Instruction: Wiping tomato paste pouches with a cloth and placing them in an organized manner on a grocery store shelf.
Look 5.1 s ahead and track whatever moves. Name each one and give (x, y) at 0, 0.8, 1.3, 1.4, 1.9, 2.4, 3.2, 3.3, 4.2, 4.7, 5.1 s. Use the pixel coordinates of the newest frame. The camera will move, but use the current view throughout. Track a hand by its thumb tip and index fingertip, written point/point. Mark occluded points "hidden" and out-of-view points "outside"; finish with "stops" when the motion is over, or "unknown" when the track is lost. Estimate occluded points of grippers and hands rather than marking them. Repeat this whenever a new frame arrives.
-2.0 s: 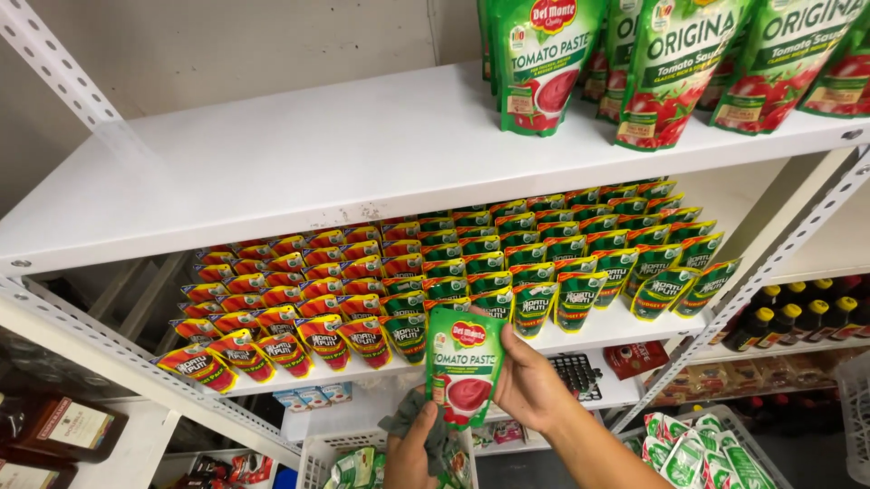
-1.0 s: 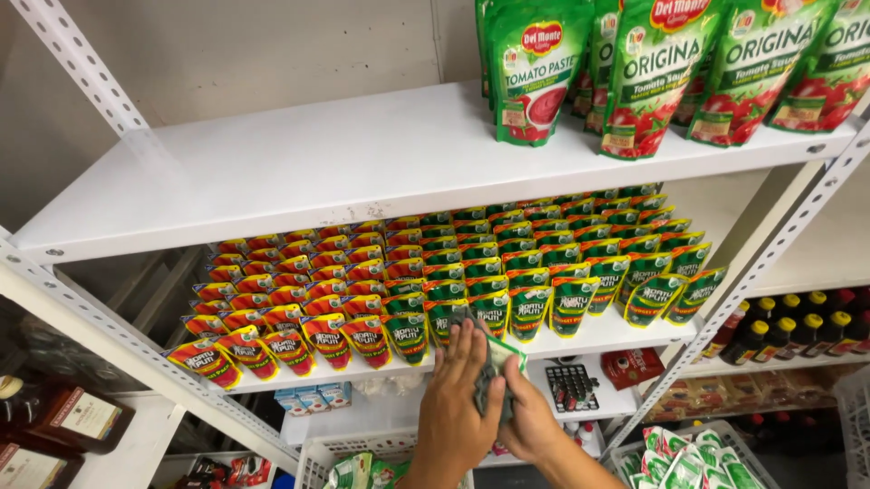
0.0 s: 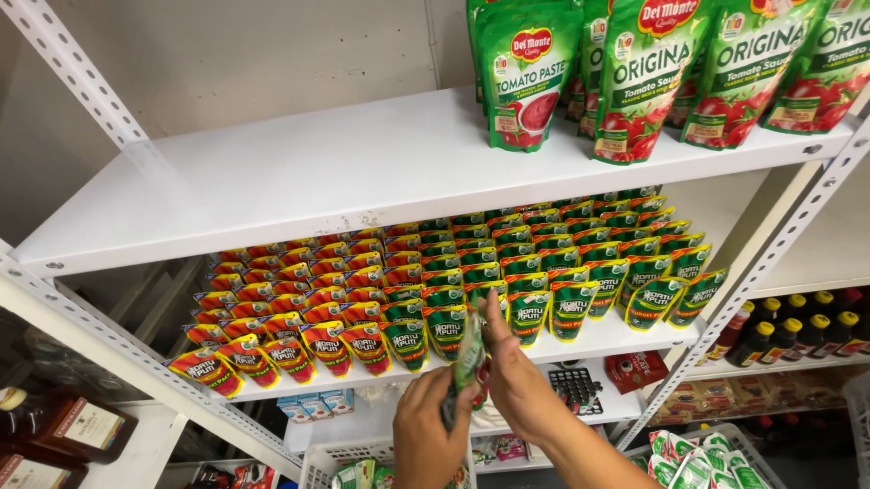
green Del Monte tomato paste pouch: (470, 353) (479, 339) (473, 347) (474, 346) (467, 386) (472, 386) (478, 396) (479, 397) (488, 334) (524, 114) (523, 112)
gray cloth: (450, 405) (442, 423) (437, 414) (438, 420) (412, 389) (422, 390) (431, 392) (431, 393) (431, 351) (465, 119) (469, 145)
left hand: (467, 388)/(457, 368) (456, 401)/(443, 389) (464, 406)/(428, 380) (470, 411)/(433, 383) (431, 360)/(432, 371) (442, 359)/(435, 376) (464, 373)/(451, 379) (466, 375)/(455, 375) (445, 306)/(444, 334) (500, 59)/(483, 86) (517, 163)/(467, 157)
right hand: (512, 335)/(493, 294) (507, 320)/(470, 323) (501, 323)/(463, 326) (506, 321)/(467, 322) (470, 357)/(452, 357) (473, 358)/(464, 357) (471, 365)/(470, 350) (471, 366)/(469, 350) (518, 304)/(497, 304) (562, 103)/(559, 93) (558, 134)/(574, 109)

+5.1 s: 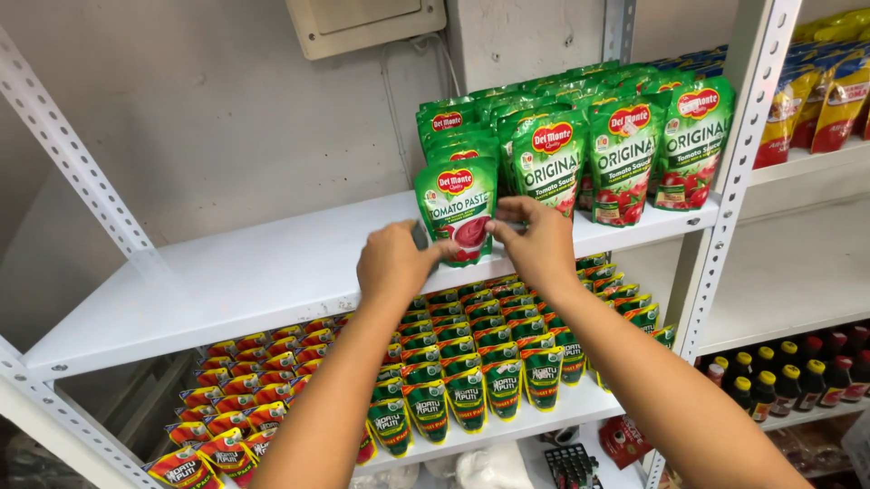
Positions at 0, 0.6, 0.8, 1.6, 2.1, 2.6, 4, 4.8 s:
green Del Monte tomato paste pouch: (458, 211) (468, 199) (471, 199) (481, 210) stops
gray cloth: (420, 238) (446, 234) (448, 236) (371, 363) outside outside outside outside
left hand: (460, 249)/(421, 247) (473, 250)/(440, 243) (475, 249)/(442, 241) (405, 353)/(371, 325) outside outside outside outside
right hand: (490, 225)/(500, 204) (481, 232)/(490, 218) (482, 233)/(492, 217) (459, 388)/(454, 363) outside outside outside outside

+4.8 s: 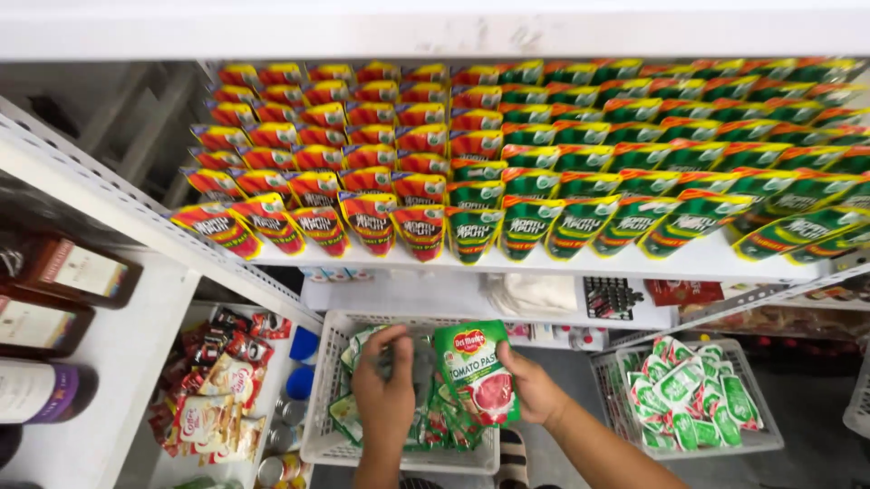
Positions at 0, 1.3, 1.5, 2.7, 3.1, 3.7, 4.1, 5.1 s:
gray cloth: (405, 367) (525, 341) (535, 363) (468, 365) (557, 360) (502, 384) (520, 399) (484, 397)
green Del Monte tomato paste pouch: (477, 372) (537, 333) (550, 307) (573, 294) (552, 301) (535, 292) (538, 320) (590, 309)
left hand: (415, 345)/(411, 334) (533, 331)/(520, 271) (543, 354)/(531, 305) (489, 359)/(455, 327) (570, 357)/(534, 300) (525, 366)/(508, 347) (550, 387)/(496, 325) (487, 377)/(490, 347)
right hand: (501, 342)/(460, 338) (575, 295)/(514, 290) (601, 277)/(538, 266) (639, 281)/(563, 255) (610, 296)/(551, 258) (604, 276)/(550, 242) (604, 276)/(533, 260) (676, 280)/(608, 226)

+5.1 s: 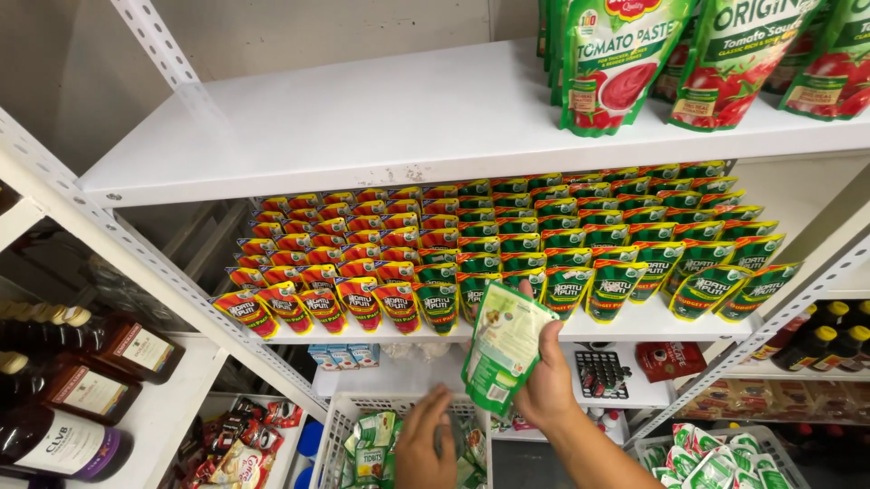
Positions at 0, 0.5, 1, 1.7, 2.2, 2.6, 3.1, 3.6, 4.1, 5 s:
gray cloth: (440, 437) (451, 386) (423, 392) (429, 381) (425, 376) (431, 367) (434, 361) (393, 174) (351, 66) hidden
green Del Monte tomato paste pouch: (507, 348) (473, 348) (475, 382) (473, 396) (473, 385) (477, 378) (496, 345) (488, 192) (452, 88) (484, 22)
left hand: (442, 420)/(445, 393) (481, 377)/(457, 356) (449, 374)/(459, 378) (462, 364)/(451, 368) (458, 360)/(448, 356) (470, 355)/(466, 349) (475, 335)/(461, 346) (449, 142)/(432, 163) (399, 34)/(390, 24) outside
right hand: (558, 318)/(517, 286) (525, 355)/(481, 311) (486, 334)/(470, 334) (471, 360)/(472, 353) (478, 355)/(472, 347) (500, 340)/(490, 357) (528, 312)/(509, 325) (527, 139)/(522, 143) (473, 14)/(465, 30) (465, 130)/(488, 107)

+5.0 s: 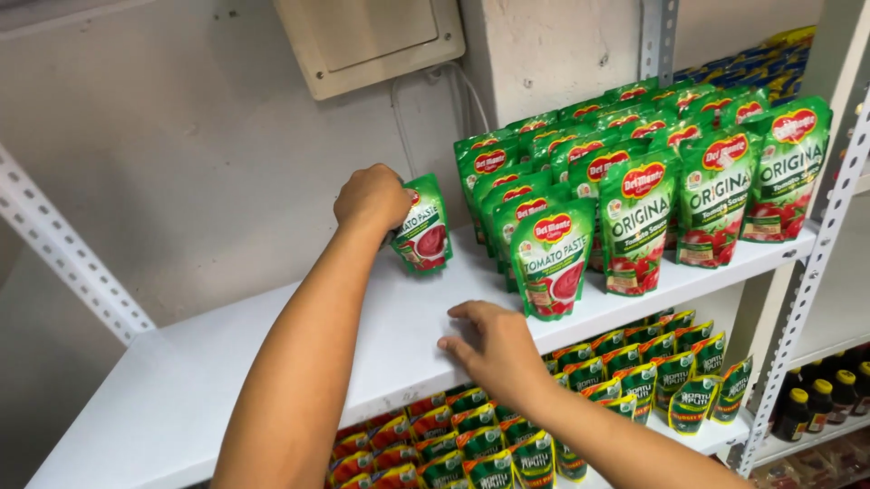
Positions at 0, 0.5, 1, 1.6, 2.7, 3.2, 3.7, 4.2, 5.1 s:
gray cloth: hidden hidden hidden hidden hidden (357, 456) outside outside outside
green Del Monte tomato paste pouch: (421, 227) (430, 211) (439, 210) (440, 211) (438, 223) stops
left hand: (413, 197)/(396, 192) (427, 179)/(410, 179) (435, 176)/(419, 177) (435, 183)/(421, 177) (410, 185)/(399, 170) (380, 437)/(368, 396) outside outside outside
right hand: (442, 343)/(455, 315) (440, 354)/(452, 310) (439, 355)/(449, 313) (438, 355)/(451, 313) (431, 351)/(450, 314) outside outside outside outside

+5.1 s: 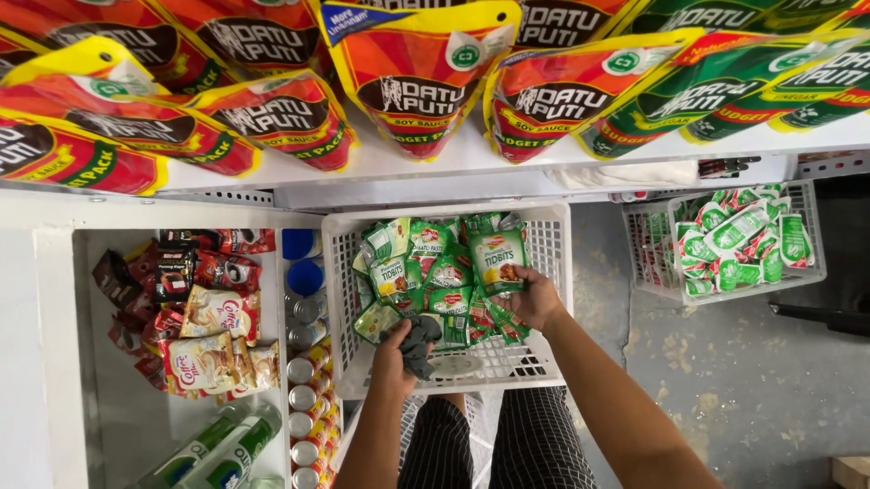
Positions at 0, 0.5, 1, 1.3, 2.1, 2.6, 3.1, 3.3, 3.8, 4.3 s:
gray cloth: (416, 344) (425, 350) (414, 346) (432, 343) (426, 349) outside outside (611, 488) (612, 449) outside
green pineapple tidbits pouch: (498, 258) (449, 291) (404, 299) (400, 285) (400, 285) (400, 285) (400, 285) (400, 285) hidden hidden
green Del Monte tomato paste pouch: hidden (503, 284) (503, 284) (498, 289) (493, 309) (575, 391) (703, 455) (836, 453) outside outside
left hand: (403, 321)/(405, 322) (414, 326)/(415, 325) (404, 317)/(405, 314) (423, 313)/(419, 318) (410, 319)/(414, 321) outside/(564, 441) outside outside (632, 407)/(649, 322) outside
right hand: (517, 264)/(498, 264) (470, 291)/(454, 291) (476, 318)/(483, 297) (501, 318)/(526, 282) (476, 323)/(481, 301) (632, 343)/(525, 303) outside/(649, 319) outside/(748, 368) outside outside

